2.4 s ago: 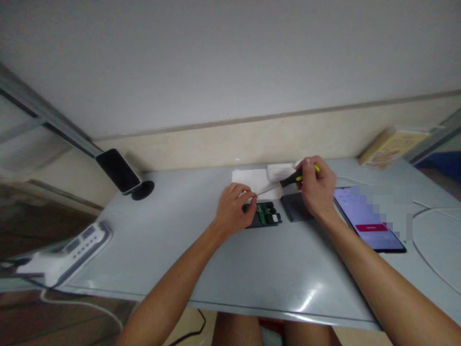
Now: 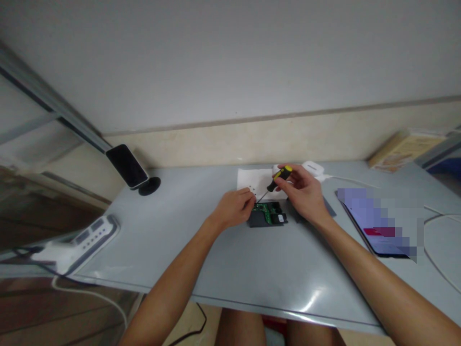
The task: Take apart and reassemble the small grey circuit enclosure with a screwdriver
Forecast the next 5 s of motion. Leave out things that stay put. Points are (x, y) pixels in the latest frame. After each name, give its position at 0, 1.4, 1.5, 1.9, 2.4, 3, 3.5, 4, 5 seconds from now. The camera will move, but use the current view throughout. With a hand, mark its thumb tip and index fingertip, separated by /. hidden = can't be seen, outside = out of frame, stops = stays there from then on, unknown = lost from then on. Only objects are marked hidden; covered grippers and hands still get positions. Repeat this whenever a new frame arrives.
black and yellow screwdriver: (274, 184) (262, 187) (266, 185) (265, 186) (268, 188) (274, 191) (272, 193) (274, 190) (275, 186)
left hand: (253, 199)/(253, 206) (246, 204)/(255, 205) stops
right hand: (274, 179)/(278, 168) (262, 186)/(259, 176) (255, 187)/(263, 178) (271, 174)/(264, 173) (269, 177)/(273, 178) (279, 172)/(277, 181) (292, 166)/(282, 176) (290, 164)/(279, 171) (293, 163)/(277, 167)

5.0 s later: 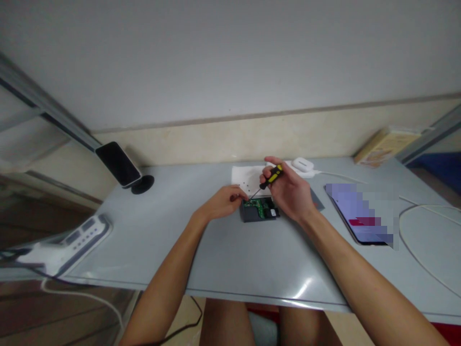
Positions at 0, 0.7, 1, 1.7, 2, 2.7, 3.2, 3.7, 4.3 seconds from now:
black and yellow screwdriver: (267, 182) (267, 184) (265, 182) (265, 186) (263, 182) (268, 190) (267, 191) (268, 186) (263, 188)
right hand: (283, 159)/(269, 163) (271, 172)/(273, 179) (279, 162)/(265, 165) (274, 172)/(271, 178) (277, 165)/(263, 169) (280, 165)/(273, 173) (280, 166)/(267, 175) (278, 166)/(265, 170) (274, 168)/(265, 177)

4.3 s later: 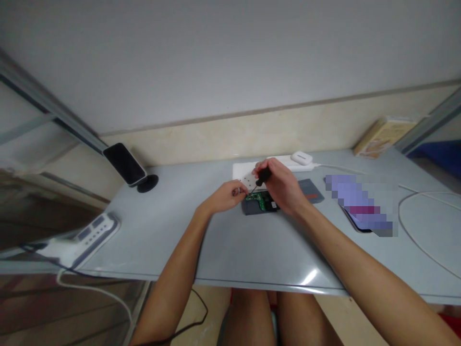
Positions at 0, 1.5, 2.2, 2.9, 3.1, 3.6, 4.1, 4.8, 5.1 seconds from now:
black and yellow screwdriver: (261, 179) (263, 177) (291, 171) (307, 200) (304, 199) (289, 208) (275, 210) (277, 176) (281, 176)
grey enclosure base with circuit board: (260, 203) (258, 202) (258, 203) (265, 216) (268, 219) (268, 223) (265, 225) (262, 211) (273, 210)
grey enclosure cover: (306, 191) (306, 191) (306, 191) (300, 203) (294, 204) (282, 212) (264, 216) (262, 203) (272, 202)
left hand: (244, 194)/(248, 195) (244, 194)/(250, 195) (245, 193)/(252, 195) (253, 219)/(256, 189) (253, 219)/(254, 188) (256, 223)/(253, 192) (255, 221)/(251, 192) (242, 193)/(239, 209) (245, 195)/(246, 204)
right hand: (271, 159)/(264, 168) (263, 163)/(265, 167) (312, 129)/(298, 149) (314, 213)/(292, 190) (306, 208)/(292, 194) (289, 216)/(280, 203) (267, 216)/(264, 209) (284, 163)/(279, 172) (292, 161)/(284, 172)

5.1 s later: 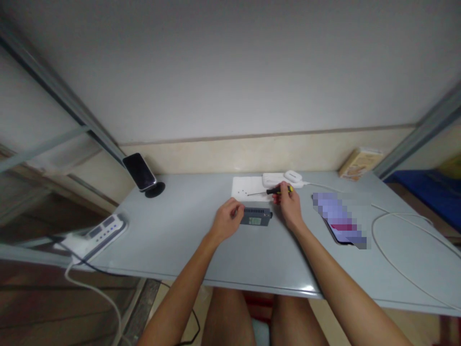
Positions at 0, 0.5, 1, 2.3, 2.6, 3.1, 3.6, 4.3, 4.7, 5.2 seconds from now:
black and yellow screwdriver: (274, 191) (291, 193) (291, 192) (285, 194) (282, 195) (265, 184) (280, 181) (281, 185) stops
grey enclosure base with circuit board: (255, 217) (255, 217) (264, 211) (260, 209) stops
grey enclosure cover: (256, 211) (256, 211) (265, 205) (260, 203) stops
left hand: (242, 206)/(243, 213) (246, 197)/(249, 198) (261, 200)/(261, 197) (243, 194)/(252, 191) (249, 197)/(256, 199) (250, 198)/(256, 201) (247, 197)/(248, 195) (253, 201)/(256, 197) (248, 195)/(249, 193) (251, 196)/(251, 195)
right hand: (282, 179)/(276, 188) (306, 177)/(295, 188) (309, 177)/(296, 188) (296, 181)/(286, 189) (292, 184)/(283, 191) (259, 186)/(259, 176) (284, 179)/(288, 178) stops

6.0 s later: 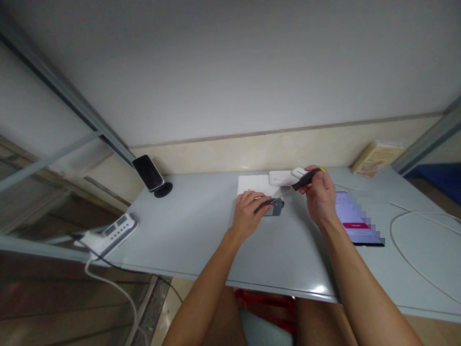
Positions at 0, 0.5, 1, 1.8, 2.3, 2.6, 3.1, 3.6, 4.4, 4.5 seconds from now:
black and yellow screwdriver: (302, 182) (311, 181) (310, 183) (310, 183) (310, 184) (312, 183) (311, 183) (306, 181) (301, 179) (306, 182)
right hand: (317, 171)/(305, 171) (331, 169)/(317, 170) (328, 170)/(316, 170) (327, 171)/(316, 171) (326, 172)/(314, 172) (328, 172)/(316, 172) (327, 172)/(315, 171) (322, 174)/(315, 163) (296, 177)/(300, 170) (302, 177)/(307, 172)

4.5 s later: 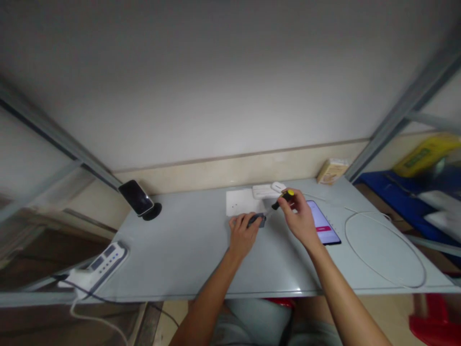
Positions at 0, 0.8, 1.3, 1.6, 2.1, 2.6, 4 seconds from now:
black and yellow screwdriver: (281, 201) (296, 224) (294, 225) (291, 224) (288, 221) (258, 207) (260, 206)
left hand: (255, 223)/(261, 218) (253, 224)/(259, 216) (250, 224)/(259, 216) (252, 223)/(261, 215) (258, 227)/(267, 223) (258, 229)/(268, 224) (230, 216)/(234, 208)
right hand: (278, 197)/(282, 193) (307, 222)/(301, 223) (303, 225)/(301, 223) (298, 225)/(299, 224) (292, 224)/(291, 217) (262, 208)/(261, 203) (264, 208)/(263, 203)

